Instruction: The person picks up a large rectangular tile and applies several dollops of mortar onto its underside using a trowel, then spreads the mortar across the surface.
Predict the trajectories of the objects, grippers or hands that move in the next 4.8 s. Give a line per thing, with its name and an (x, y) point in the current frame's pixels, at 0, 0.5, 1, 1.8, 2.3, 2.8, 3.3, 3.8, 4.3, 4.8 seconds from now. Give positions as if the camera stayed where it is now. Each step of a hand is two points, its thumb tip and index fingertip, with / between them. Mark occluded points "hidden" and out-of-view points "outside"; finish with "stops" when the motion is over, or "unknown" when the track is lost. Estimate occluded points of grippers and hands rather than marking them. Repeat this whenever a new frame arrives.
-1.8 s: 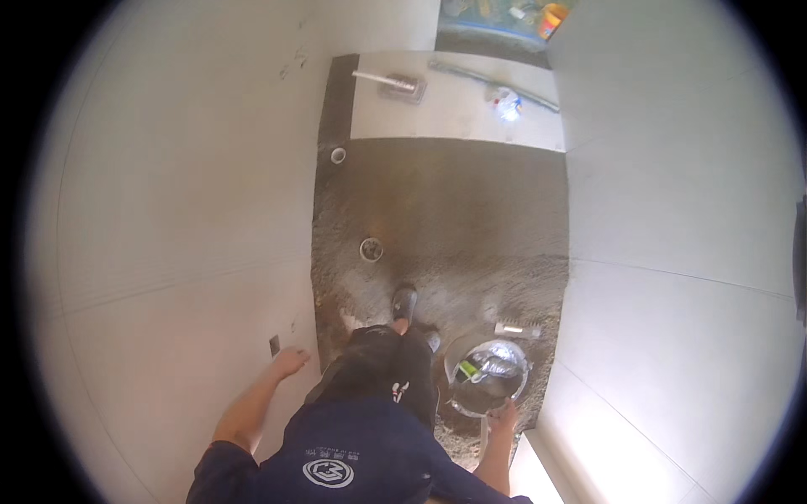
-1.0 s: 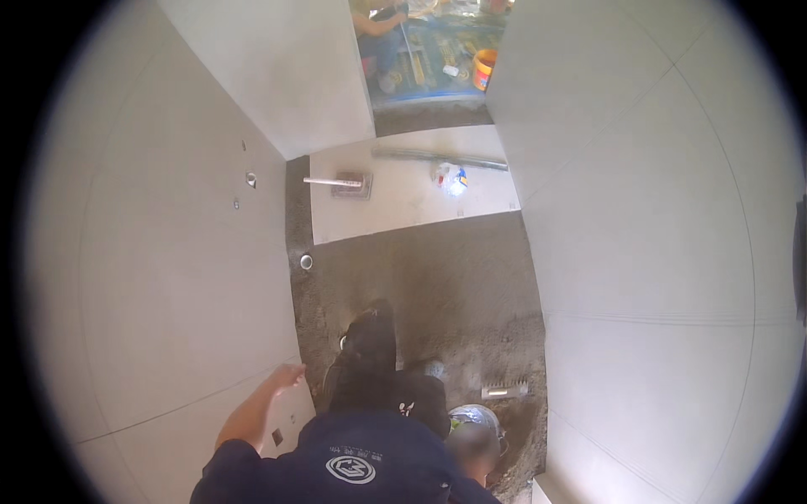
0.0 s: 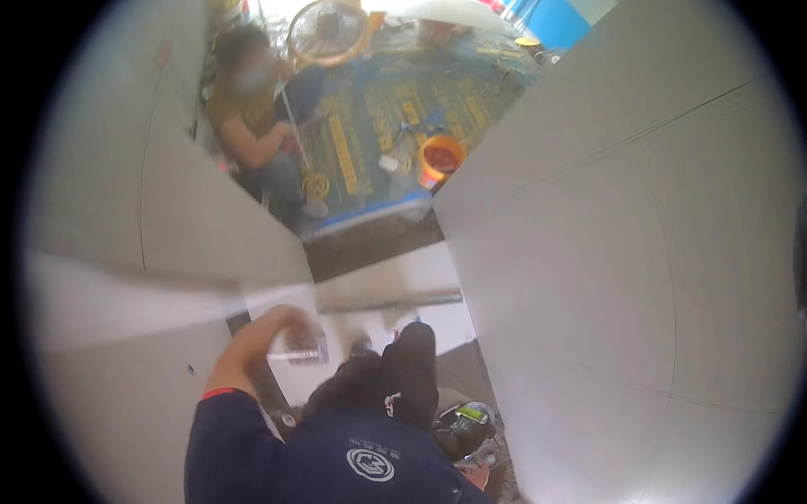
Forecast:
green-handled trowel: (468, 415) (465, 355) (460, 275) (449, 111) (468, 94) (467, 86) (475, 86) (475, 86) hidden hidden
gray mortar bucket: (465, 432) (462, 372) (455, 287) (455, 120) (479, 100) (471, 85) (479, 84) (479, 84) hidden hidden
left hand: (303, 330)/(303, 333) (295, 146)/(300, 143) (377, 28)/(375, 32) (315, 56)/(317, 62) (368, 36)/(362, 40) (394, 46)/(385, 54) (387, 38)/(380, 50) (373, 31)/(365, 42) (372, 18)/(367, 29) (368, 12)/(359, 22)
right hand: (471, 460)/(471, 462) (458, 354)/(457, 357) (446, 268)/(447, 276) (464, 129)/(464, 133) (483, 108)/(485, 112) (488, 82)/(495, 92) (497, 56)/(495, 64) (493, 63)/(488, 68) (485, 62)/(480, 67) (483, 62)/(478, 67)

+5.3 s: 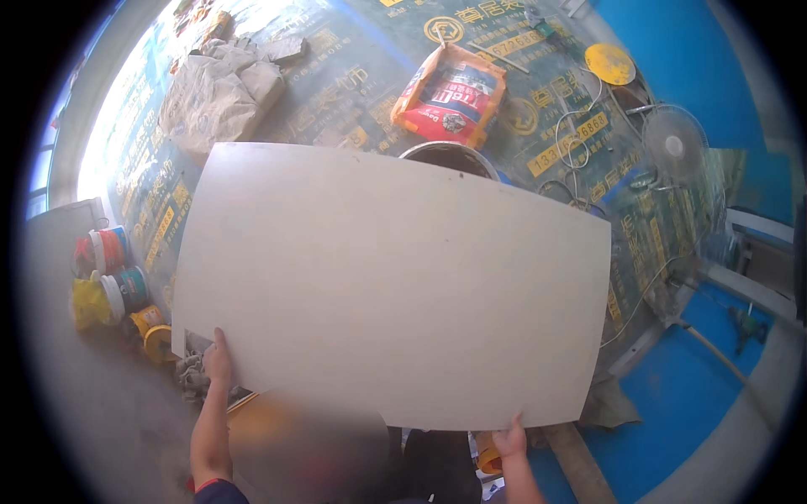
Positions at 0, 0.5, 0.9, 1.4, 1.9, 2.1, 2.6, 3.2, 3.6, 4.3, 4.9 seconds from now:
large rectangular notched tile: (393, 287) (408, 347) (519, 231) (369, 191) outside outside outside (516, 121) (373, 243) (362, 136) (375, 178)
left hand: (213, 333)/(220, 351) (144, 331)/(140, 337) (106, 278)/(108, 272) (92, 270)/(96, 274) (78, 146)/(84, 151) (91, 112)/(102, 107) (132, 179)/(139, 163) (223, 284)/(228, 274) (308, 367)/(317, 363) (349, 287)/(370, 271) (342, 296)/(371, 300)
right hand: (517, 413)/(506, 401) (589, 456)/(576, 447) (618, 426)/(609, 419) (663, 440)/(649, 428) (727, 370)/(703, 365) (739, 343)/(717, 345) (681, 263)/(709, 223) (705, 284)/(727, 264) (722, 278)/(732, 281) (632, 77)/(642, 114) (520, 93)/(530, 104)

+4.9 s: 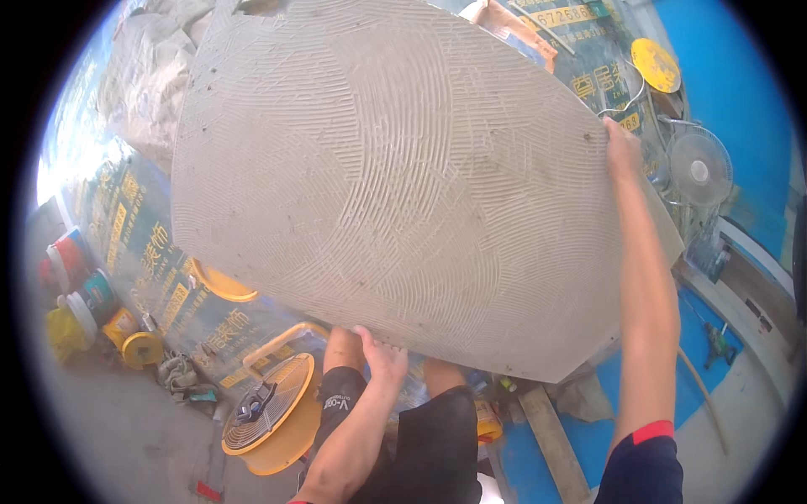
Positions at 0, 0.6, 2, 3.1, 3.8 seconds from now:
large rectangular notched tile: (403, 183) (383, 181) (475, 203) stops
green-handled trowel: (509, 384) (509, 384) (509, 384) (547, 381) (522, 362)
left hand: (355, 327)/(383, 319) (396, 331)/(408, 330) (399, 342)/(383, 317) (301, 365)/(278, 331) (342, 399)/(317, 375)
right hand: (611, 117)/(610, 125) (575, 86)/(582, 91) (507, 384)/(497, 386) (534, 390)/(532, 389) (497, 366)/(495, 368)

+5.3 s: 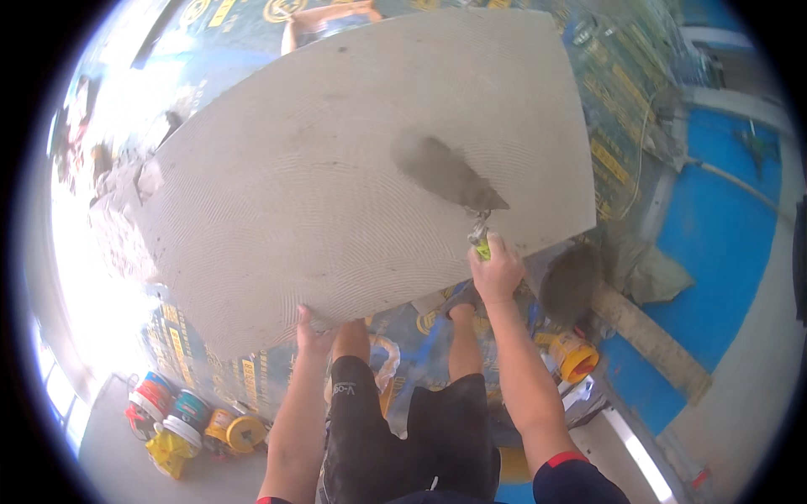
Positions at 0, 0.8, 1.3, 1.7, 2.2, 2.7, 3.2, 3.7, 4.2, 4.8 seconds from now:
green-handled trowel: (464, 195) (593, 284) (558, 288) (546, 281) (556, 289) (575, 311) (366, 224) (584, 302) (562, 284) (556, 273)
left hand: (297, 306)/(313, 307) (290, 328)/(308, 333) (284, 391)/(296, 398) (300, 400)/(302, 407) (317, 345)/(306, 354) (281, 331)/(294, 333) (306, 323)/(318, 321) (294, 327)/(305, 322) (276, 373)/(285, 377) (311, 342)/(308, 357)
right hand: (478, 251)/(488, 241) (563, 323)/(573, 317) (550, 308)/(552, 308) (538, 296)/(536, 298) (546, 313)/(542, 314) (563, 350)/(563, 351) (425, 271)/(429, 255) (573, 342)/(582, 339) (557, 298)/(559, 299) (542, 286)/(542, 289)

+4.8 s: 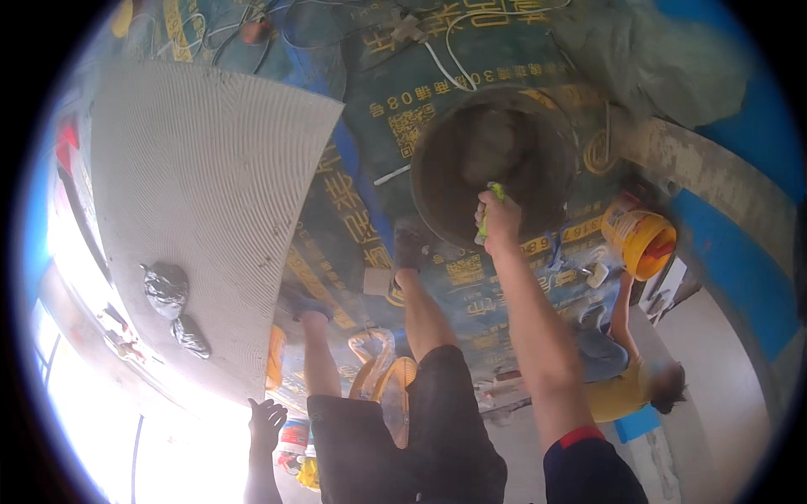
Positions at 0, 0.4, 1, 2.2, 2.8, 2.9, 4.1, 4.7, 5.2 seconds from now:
green-handled trowel: (492, 164) (506, 173) (481, 272) (289, 257) (512, 178) (509, 178) (535, 204) (239, 290) (171, 297)
left hand: (249, 399)/(271, 401) (254, 393)/(277, 392) (274, 370)/(293, 364) (278, 363)/(297, 357) (293, 413)/(304, 412) (293, 414)/(303, 412) (271, 387)/(282, 388) (268, 374)/(289, 366) (273, 366)/(294, 357)
right hand: (483, 195)/(485, 200) (489, 213)/(490, 220) (466, 347)/(473, 344) (313, 339)/(333, 320) (505, 206)/(516, 203) (500, 204)/(510, 203) (527, 255)/(529, 260) (283, 358)/(289, 351) (210, 342)/(204, 330)

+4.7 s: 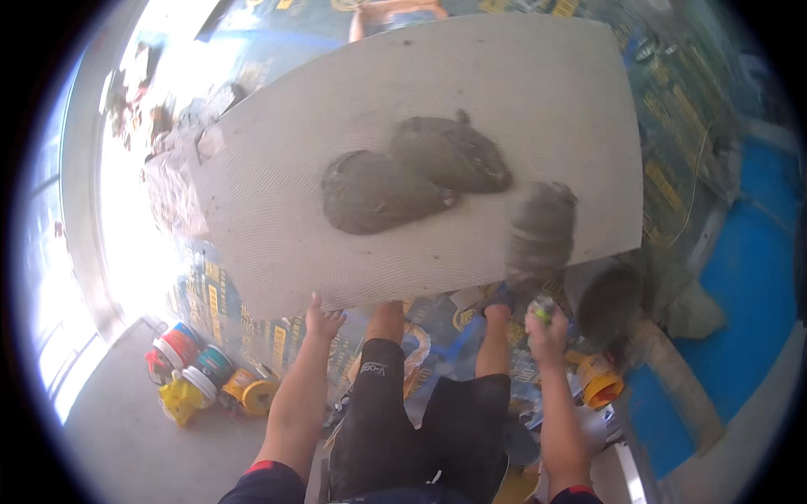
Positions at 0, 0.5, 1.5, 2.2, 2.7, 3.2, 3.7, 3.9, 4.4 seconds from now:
green-handled trowel: (542, 249) (533, 201) (596, 303) (604, 297) (624, 332) (504, 208) (454, 197) (373, 231) (501, 218)
left hand: (316, 293)/(332, 302) (328, 291)/(346, 298) (318, 361)/(316, 368) (343, 315)/(326, 321) (318, 314)/(316, 318) (281, 315)/(285, 321) (244, 275)/(241, 284) (251, 263)/(253, 276) (249, 267)/(251, 280)
right hand: (536, 315)/(537, 313) (505, 257)/(522, 248) (590, 307)/(591, 310) (599, 329)/(596, 327) (609, 366)/(608, 368) (535, 269)/(545, 258) (478, 229)/(466, 252) (376, 266)/(391, 273) (495, 251)/(491, 271)

